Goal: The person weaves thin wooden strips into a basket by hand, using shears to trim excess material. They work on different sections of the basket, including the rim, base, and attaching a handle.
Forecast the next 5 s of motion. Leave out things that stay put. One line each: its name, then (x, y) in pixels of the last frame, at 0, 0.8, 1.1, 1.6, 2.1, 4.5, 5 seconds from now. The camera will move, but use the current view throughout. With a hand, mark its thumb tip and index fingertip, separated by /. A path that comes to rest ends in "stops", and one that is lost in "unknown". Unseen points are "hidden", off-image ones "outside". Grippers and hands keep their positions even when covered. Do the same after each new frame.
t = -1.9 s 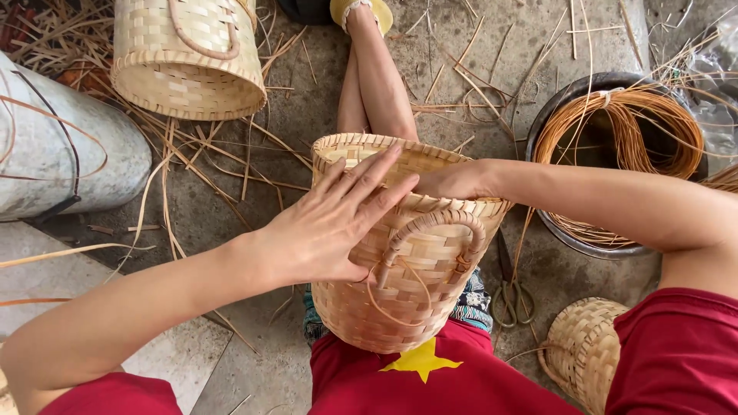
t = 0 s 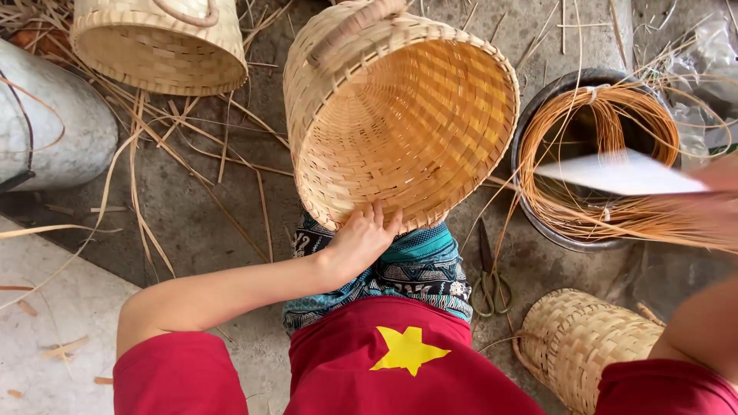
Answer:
woven bamboo basket with loop handles: (398, 121) (404, 118) (394, 106) (310, 40) (330, 53) (344, 93) (343, 98)
thin rattan binding strip: hidden (570, 222) (528, 149) (296, 71) (456, 208) (542, 285) (343, 336)
left hand: (376, 231)/(397, 203) (375, 228)/(394, 201) (374, 220)/(388, 197) (362, 138)/(349, 141) (373, 167)/(361, 171) (321, 105)/(308, 106) (331, 111)/(332, 103)

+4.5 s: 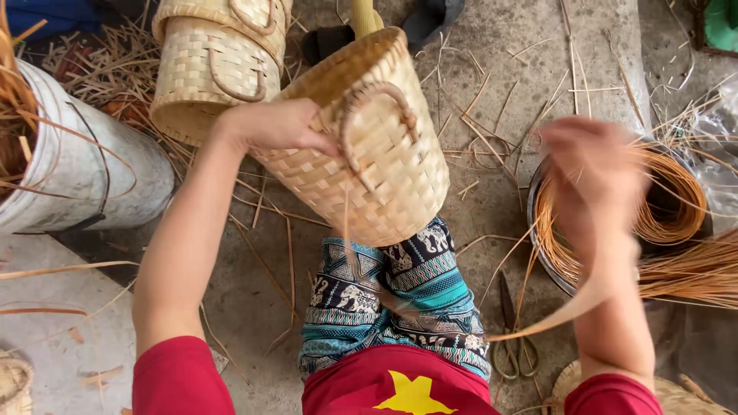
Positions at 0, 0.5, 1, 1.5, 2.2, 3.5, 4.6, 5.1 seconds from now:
woven bamboo basket with loop handles: (360, 144) (358, 148) (361, 144) (362, 143) (374, 132) (392, 163) (372, 144) (291, 113)
thin rattan binding strip: (542, 323) (343, 355) (331, 348) (319, 349) (385, 305) (376, 182) (332, 184) (296, 164)
thin metal awl: hidden (384, 186) (380, 194) (378, 196) hidden hidden hidden (369, 249)
left hand: (339, 153)/(329, 154) (347, 158)/(350, 152) (348, 157)/(354, 150) (348, 159)/(354, 149) (361, 249)/(360, 247) (369, 268)/(362, 257) (378, 248)/(362, 215) (326, 203)/(318, 204)
right hand: (565, 154)/(564, 151) (405, 226)/(394, 213) (402, 236)/(388, 221) (398, 242)/(380, 226) (372, 222)/(375, 216) (362, 215)/(365, 216) (383, 236)/(381, 228) (379, 267)/(380, 254)

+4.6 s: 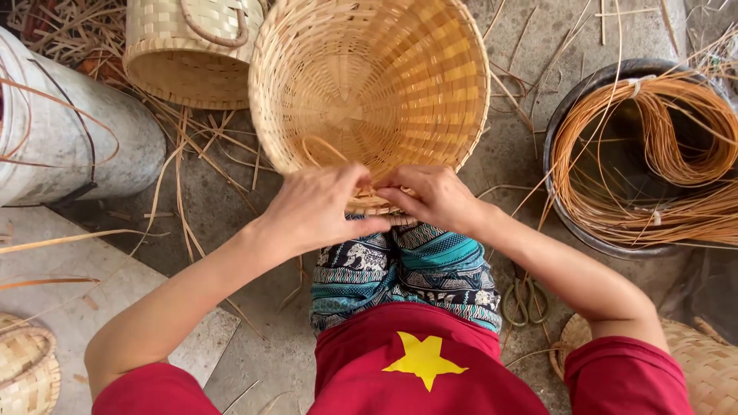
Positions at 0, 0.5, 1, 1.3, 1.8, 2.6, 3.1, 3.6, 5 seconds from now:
woven bamboo basket with loop handles: (369, 98) (272, 63) (396, 111) (393, 109) (399, 109) (313, 67) (364, 109) (388, 117) (377, 124)
thin rattan binding strip: (325, 148) (285, 123) (389, 124) (384, 154) (385, 148) (355, 140) (419, 245) (440, 242) (473, 313)
left hand: (380, 218)/(361, 181) (321, 169)/(312, 170) (338, 140)/(348, 128) (336, 144)/(347, 130) (336, 144)/(349, 133) (354, 169)/(354, 160) (380, 203)/(384, 188) (386, 207)/(393, 184) (397, 196)/(398, 166)
right hand: (384, 204)/(383, 195) (382, 239)/(382, 226) (395, 159)/(392, 148) (383, 171)/(391, 173) (386, 175)/(388, 170) (394, 156)/(399, 144) (382, 144)/(380, 137) (396, 171)/(412, 175) (507, 364)/(515, 364)

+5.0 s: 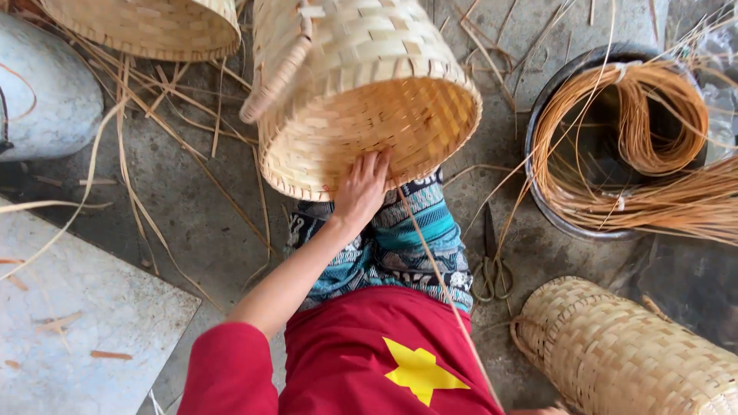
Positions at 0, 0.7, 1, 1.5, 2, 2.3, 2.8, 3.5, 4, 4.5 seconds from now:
woven bamboo basket with loop handles: (363, 98) (349, 96) (342, 104) (337, 115) (338, 112) (336, 113) (250, 84) (281, 174) stops
metal shears with loop handles: (491, 263) (491, 263) (491, 263) (511, 299) (452, 240) (456, 256) (487, 219) (473, 220) stops
thin rattan binding strip: (447, 294) (405, 206) (454, 257) (429, 268) (421, 283) (425, 265) (424, 369) stops
left hand: (382, 178)/(384, 146) (390, 184)/(388, 146) (404, 193)/(382, 156) (382, 186)/(381, 187) (384, 187)/(381, 182) (392, 204)/(386, 190) (342, 164)/(355, 138) (226, 159)/(236, 102) (254, 171)/(244, 62) (289, 167)/(239, 58)
right hand: (488, 349)/(494, 347) (405, 209)/(410, 216) (488, 261)/(514, 266) (498, 304)/(504, 304) (443, 252)/(441, 261) (448, 267)/(447, 270) (477, 231)/(491, 229) (456, 129)/(467, 114) (318, 174)/(299, 8) (315, 168)/(301, 22)

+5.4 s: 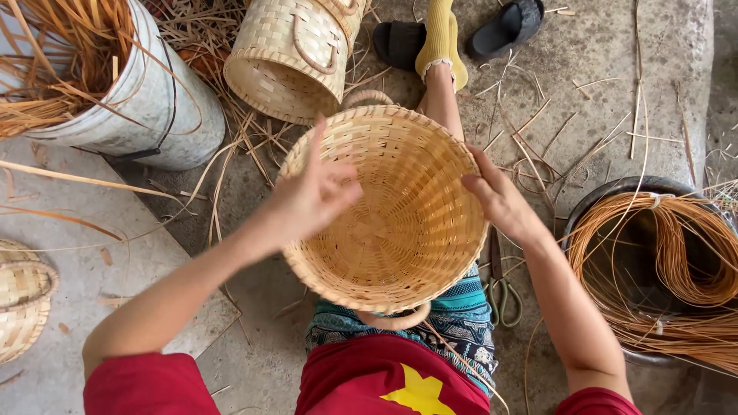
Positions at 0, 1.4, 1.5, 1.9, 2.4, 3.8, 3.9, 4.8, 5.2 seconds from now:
woven bamboo basket with loop handles: (384, 213) (401, 114) (396, 111) (377, 116) (381, 97) (460, 141) (460, 140) (455, 147) (456, 146)
thin metal awl: hidden (420, 206) (416, 213) (399, 237) hidden (512, 284) (512, 285) hidden hidden
left hand: (361, 203)/(335, 130) (349, 103)/(343, 126) (344, 105)/(341, 128) (327, 105)/(332, 123) (340, 105)/(335, 80) (422, 178)/(425, 185) (421, 181)/(424, 187) (423, 191)/(428, 197) (423, 189)/(430, 188)
right hand: (464, 180)/(464, 148) (398, 238)/(402, 235) (387, 227)/(397, 225) (390, 228)/(389, 221) (430, 240)/(416, 245) (454, 192)/(447, 207) (454, 192)/(446, 208) (460, 217)/(467, 215) (446, 201)/(457, 204)

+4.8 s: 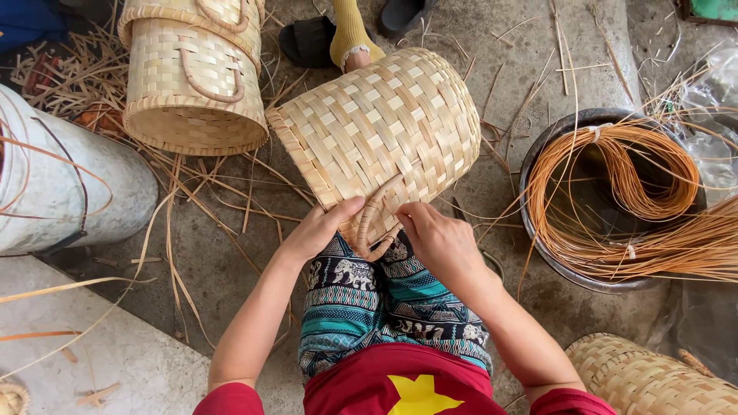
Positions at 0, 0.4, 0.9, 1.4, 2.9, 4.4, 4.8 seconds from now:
woven bamboo basket with loop handles: (376, 145) (377, 144) (357, 137) (300, 122) (368, 154) (359, 117) (318, 119)
long thin rattan strip: (496, 222) (485, 218) (484, 224) (532, 254) (497, 201) (477, 223) (351, 199)
left hand: (357, 202)/(370, 202) (356, 199)/(368, 193) (344, 191)/(357, 187) (260, 160)/(278, 148) (324, 182)/(345, 192) (324, 164)/(353, 147) (294, 149)/(314, 133)
right hand: (400, 217)/(406, 212) (382, 204)/(394, 203) (395, 232)/(400, 225) (575, 221)/(573, 214) (403, 178)/(409, 157) (367, 204)/(363, 188) (367, 217)/(363, 222)

